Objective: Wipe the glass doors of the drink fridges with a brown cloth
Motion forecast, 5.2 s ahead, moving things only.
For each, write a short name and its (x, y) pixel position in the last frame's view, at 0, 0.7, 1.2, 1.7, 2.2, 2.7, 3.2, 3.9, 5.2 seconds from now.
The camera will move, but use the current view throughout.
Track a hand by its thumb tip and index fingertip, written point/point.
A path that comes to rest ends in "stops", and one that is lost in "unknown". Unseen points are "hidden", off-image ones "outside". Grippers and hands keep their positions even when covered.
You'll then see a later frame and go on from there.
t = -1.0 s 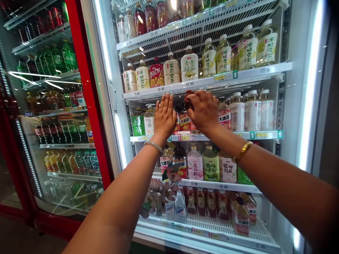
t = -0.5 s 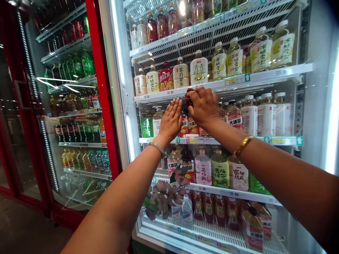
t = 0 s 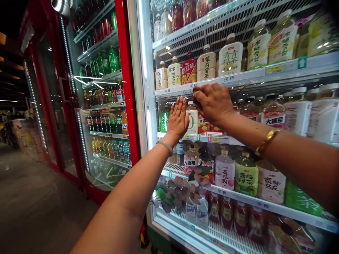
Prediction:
brown cloth: (197, 95) (180, 115) (176, 135) (182, 139) (218, 144) (242, 152) (265, 166) (262, 171) (289, 174)
left hand: (188, 116)/(186, 101) (172, 120)/(171, 107) (166, 127)/(166, 114) (176, 141)/(172, 129) (205, 148)/(199, 134) (218, 158)/(211, 143) (230, 168)/(225, 152) (247, 182)/(242, 165) (262, 191)/(256, 171)
right hand: (197, 105)/(194, 99) (181, 120)/(178, 116) (179, 138)/(174, 137) (187, 147)/(181, 144) (224, 154)/(215, 147) (247, 164)/(238, 154) (266, 181)/(262, 166) (270, 187)/(260, 176) (299, 196)/(286, 182)

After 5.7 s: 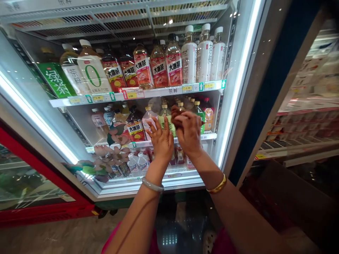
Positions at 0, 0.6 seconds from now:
brown cloth: (177, 115) (186, 121)
left hand: (168, 133)/(165, 118) (186, 143)/(181, 126)
right hand: (183, 127)/(176, 121) (193, 129)/(189, 123)

